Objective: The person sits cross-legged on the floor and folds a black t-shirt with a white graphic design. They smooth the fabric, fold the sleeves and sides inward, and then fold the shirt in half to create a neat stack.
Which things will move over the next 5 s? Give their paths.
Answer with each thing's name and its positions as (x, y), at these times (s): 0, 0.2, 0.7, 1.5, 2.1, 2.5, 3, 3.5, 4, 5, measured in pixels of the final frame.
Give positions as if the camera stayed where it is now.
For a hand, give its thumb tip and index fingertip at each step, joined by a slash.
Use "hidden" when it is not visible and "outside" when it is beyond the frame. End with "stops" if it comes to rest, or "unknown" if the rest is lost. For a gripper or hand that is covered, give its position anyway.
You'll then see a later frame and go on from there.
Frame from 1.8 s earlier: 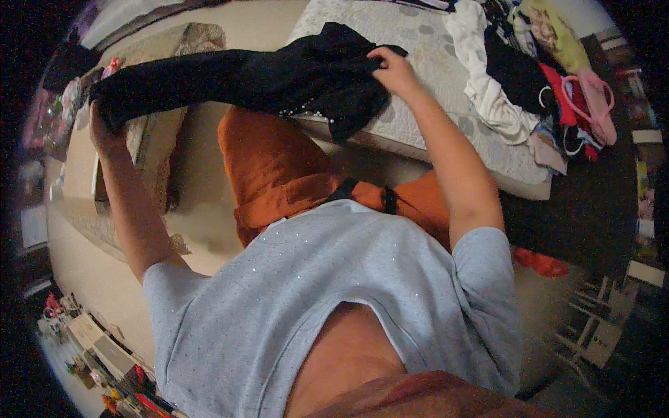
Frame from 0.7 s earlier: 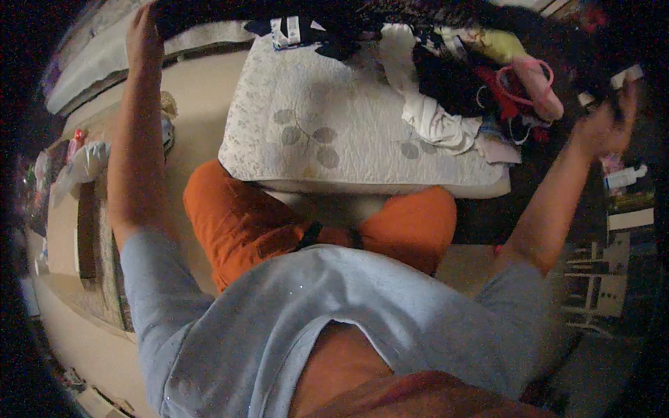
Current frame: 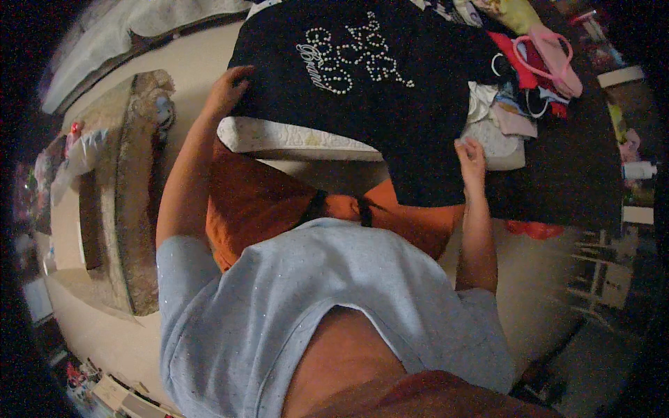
black t-shirt with white lettering: (353, 75) (356, 70) (355, 76) (339, 88) (339, 90) (323, 118) (333, 107) (332, 110) (337, 108) (318, 115)
left hand: (243, 83)/(250, 67) (258, 68)/(268, 46) (204, 130)/(210, 120) (202, 187)/(206, 174) (213, 158)/(205, 141) (196, 201)/(188, 192) (218, 208)/(203, 203) (188, 226)/(186, 218) (199, 181)/(185, 170) (280, 109)/(269, 91)
right hand: (457, 143)/(464, 139) (455, 146)/(460, 143) (453, 151)/(454, 146) (473, 165)/(476, 154) (457, 107)/(460, 109) (458, 132)/(462, 141) (458, 146)/(460, 141) (473, 170)/(476, 167) (467, 97)/(474, 94) unknown

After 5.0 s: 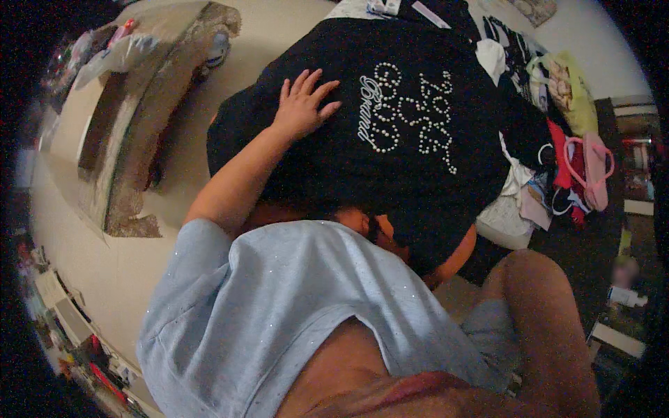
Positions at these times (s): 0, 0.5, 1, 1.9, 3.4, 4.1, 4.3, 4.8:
black t-shirt with white lettering: (368, 127) (375, 125) (381, 118) (379, 115) (371, 114) (380, 115) stops
left hand: (336, 105)/(334, 82) (336, 107)/(336, 82) (345, 46)/(344, 38) (332, 30)/(336, 15) (382, 64)/(390, 50) unknown

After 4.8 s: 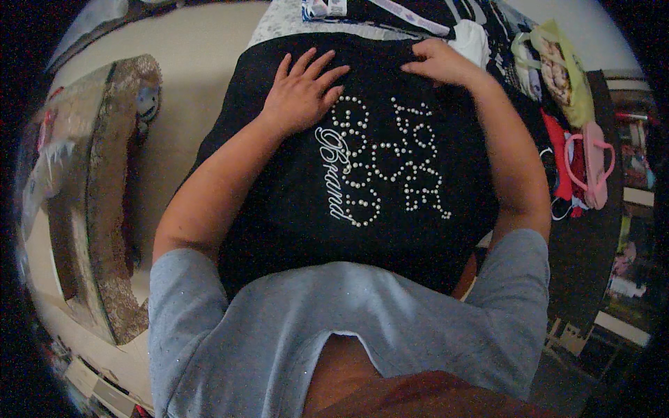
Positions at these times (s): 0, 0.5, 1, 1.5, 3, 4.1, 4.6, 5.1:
black t-shirt with white lettering: (347, 155) (348, 153) (349, 151) (349, 155) (354, 210) (356, 224) (358, 218) (366, 204)
left hand: (339, 89)/(346, 64) (336, 88)/(343, 64) (338, 89)/(345, 62) (326, 79)/(318, 48) (202, 267)/(177, 249) (205, 297)/(197, 281) (190, 286)/(189, 277) (268, 274)/(272, 261)
right hand: (404, 69)/(414, 65) outside (382, 42)/(382, 28) (428, 103)/(433, 83) (464, 243)/(474, 234) (455, 266)/(460, 253) (454, 287)/(459, 277) (463, 280)/(471, 277)

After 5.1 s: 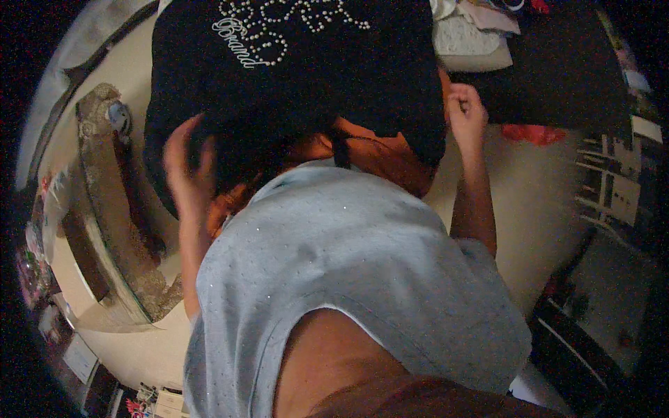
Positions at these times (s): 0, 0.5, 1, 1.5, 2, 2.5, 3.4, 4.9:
black t-shirt with white lettering: (293, 61) (297, 64) (298, 64) (298, 64) (301, 64) (301, 64) (303, 61) (259, 72)
left hand: (210, 144)/(201, 123) (413, 134)/(434, 109) unknown
right hand: (442, 94)/(452, 89) (439, 73)/(442, 67) (435, 70)/(438, 61) (440, 79)/(443, 68) (442, 83)/(439, 75) (442, 81)/(435, 72) (441, 76)/(441, 71) (456, 91)/(447, 88)

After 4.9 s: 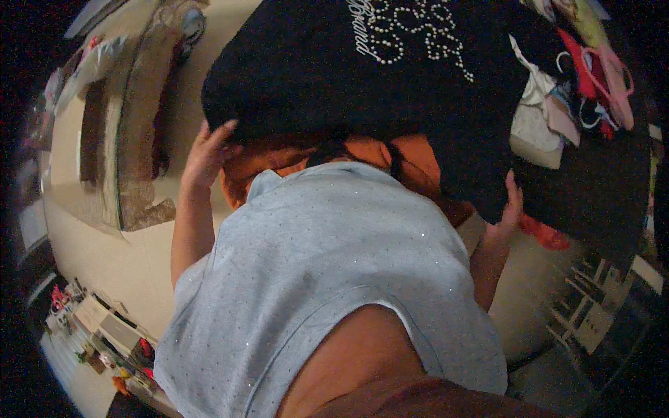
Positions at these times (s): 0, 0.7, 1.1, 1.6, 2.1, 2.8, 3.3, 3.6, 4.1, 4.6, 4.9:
black t-shirt with white lettering: (376, 63) (384, 40) (370, 65) (379, 62) (388, 45) (372, 25) (375, 22) (376, 25) (378, 19) stops
left hand: (231, 123)/(230, 111) (187, 90)/(185, 83) (218, 152)/(222, 144) (228, 130)/(225, 125) (202, 99)/(202, 90) (220, 45)/(214, 45) (230, 45)/(223, 34) (221, 47)/(226, 50) (227, 62)/(234, 71) (223, 64)/(224, 67) (207, 51)/(201, 47)
right hand: (513, 173)/(505, 165) (542, 170)/(531, 157) (498, 184)/(501, 175) (489, 186)/(483, 177) (549, 92)/(535, 83) (513, 56)/(516, 54) (515, 66)/(517, 59) (528, 71)/(526, 66) (530, 93)/(527, 93) (530, 84)/(526, 84) (529, 72)/(526, 73)

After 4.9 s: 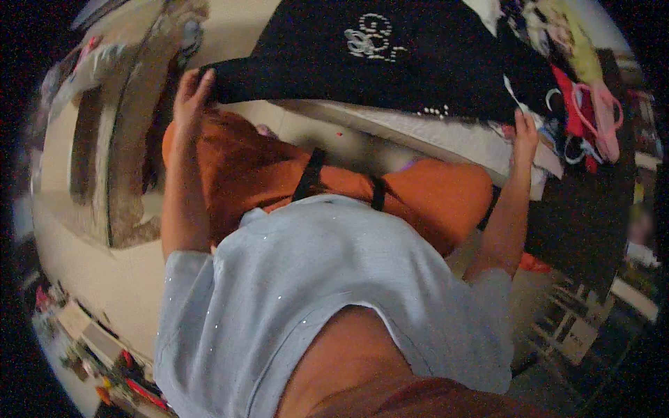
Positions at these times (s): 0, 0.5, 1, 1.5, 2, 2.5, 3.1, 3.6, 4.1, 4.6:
black t-shirt with white lettering: (378, 54) outside outside (380, 91) (382, 85) (383, 84) (383, 82) stops

